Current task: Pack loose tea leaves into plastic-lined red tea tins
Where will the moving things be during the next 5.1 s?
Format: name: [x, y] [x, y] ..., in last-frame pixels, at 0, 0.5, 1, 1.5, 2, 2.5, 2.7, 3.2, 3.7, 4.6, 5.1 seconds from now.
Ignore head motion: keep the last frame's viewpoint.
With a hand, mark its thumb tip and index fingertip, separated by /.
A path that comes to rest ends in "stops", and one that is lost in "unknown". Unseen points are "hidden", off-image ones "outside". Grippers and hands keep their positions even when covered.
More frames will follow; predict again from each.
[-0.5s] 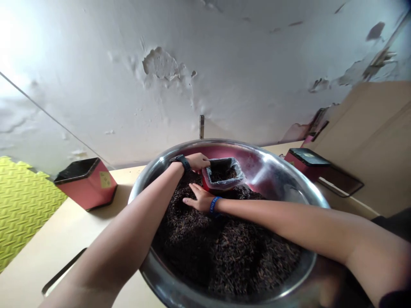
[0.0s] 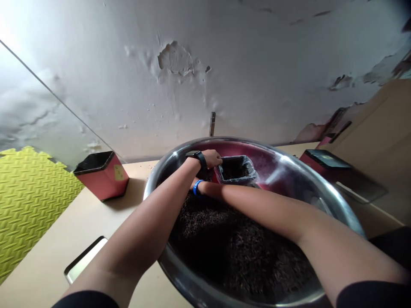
red square tea tin: [235, 174] [234, 173] [233, 172] [231, 176] [233, 166] [232, 174] [233, 168] [233, 174] [227, 182] [231, 176] [232, 176]
clear plastic liner bag: [236, 170] [236, 170] [235, 168] [234, 170] [237, 163] [234, 168] [235, 165] [235, 166] [235, 165] [235, 164] [236, 160]
left hand: [221, 163]/[218, 167] [219, 163]/[215, 168] [220, 163]/[217, 167] [221, 161]/[218, 167] [220, 162]/[217, 167] [221, 161]/[218, 167] [221, 161]/[217, 167] [221, 159]/[220, 164] [221, 157]/[218, 163] [216, 151]/[216, 164] [222, 155]/[222, 157]

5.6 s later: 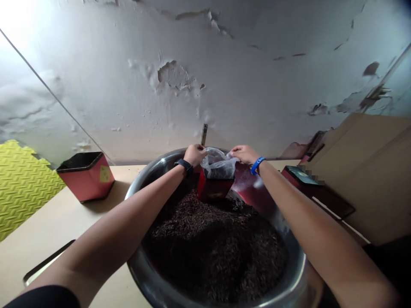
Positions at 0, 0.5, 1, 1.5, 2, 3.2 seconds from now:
handful of dark tea leaves: hidden hidden hidden [173, 239] [218, 136] hidden
left hand: [207, 151]/[205, 150] [206, 148]/[206, 146] [204, 151]/[207, 150] [204, 150]/[205, 153] [203, 151]/[205, 155] [223, 177]/[229, 162]
right hand: [234, 150]/[234, 151] [218, 143]/[213, 146] [197, 277]/[176, 234] [180, 258]/[174, 237] [209, 134]/[209, 131] [223, 161]/[215, 162]

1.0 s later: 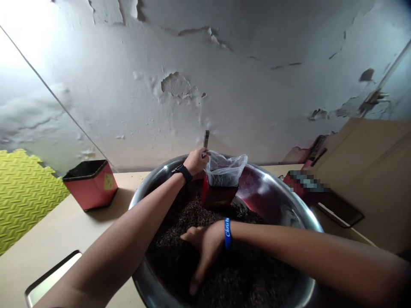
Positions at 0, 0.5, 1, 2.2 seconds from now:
handful of dark tea leaves: hidden [178, 247] [221, 142] hidden
left hand: [207, 156]/[210, 156] [207, 156]/[208, 158] [206, 157]/[208, 160] [226, 182]/[231, 167]
right hand: [204, 287]/[180, 241] [184, 267]/[179, 245] [212, 141]/[212, 137] [226, 166]/[219, 167]

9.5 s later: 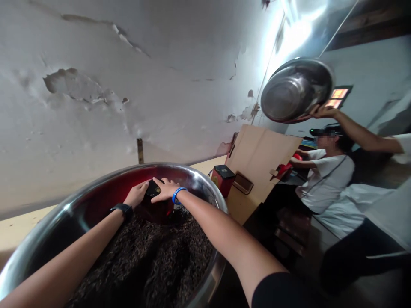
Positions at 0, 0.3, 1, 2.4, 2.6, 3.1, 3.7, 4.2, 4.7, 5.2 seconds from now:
red square tea tin: [159, 205] [159, 204] [156, 203] hidden [269, 165] [254, 183] [245, 189] stops
black tin lid with gold emblem: [154, 189] [155, 188] [155, 187] hidden [273, 142] [255, 168] [247, 174] stops

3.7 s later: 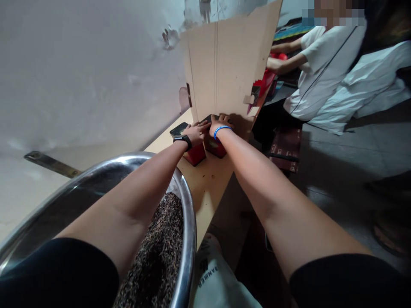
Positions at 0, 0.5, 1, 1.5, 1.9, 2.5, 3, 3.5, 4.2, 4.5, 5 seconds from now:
red square tea tin: outside outside outside outside outside outside outside hidden hidden hidden [55, 240]
left hand: [205, 135]/[212, 124] [206, 139]/[212, 122] [208, 139]/[212, 125] [207, 140]/[210, 123] [205, 141]/[210, 122] [195, 135]/[200, 116] [62, 202]/[69, 182] outside unknown
right hand: [210, 134]/[214, 116] [208, 134]/[216, 115] [209, 137]/[216, 114] [211, 131]/[215, 115] [212, 124]/[215, 116] [194, 119]/[193, 111] [60, 186]/[63, 176] outside unknown

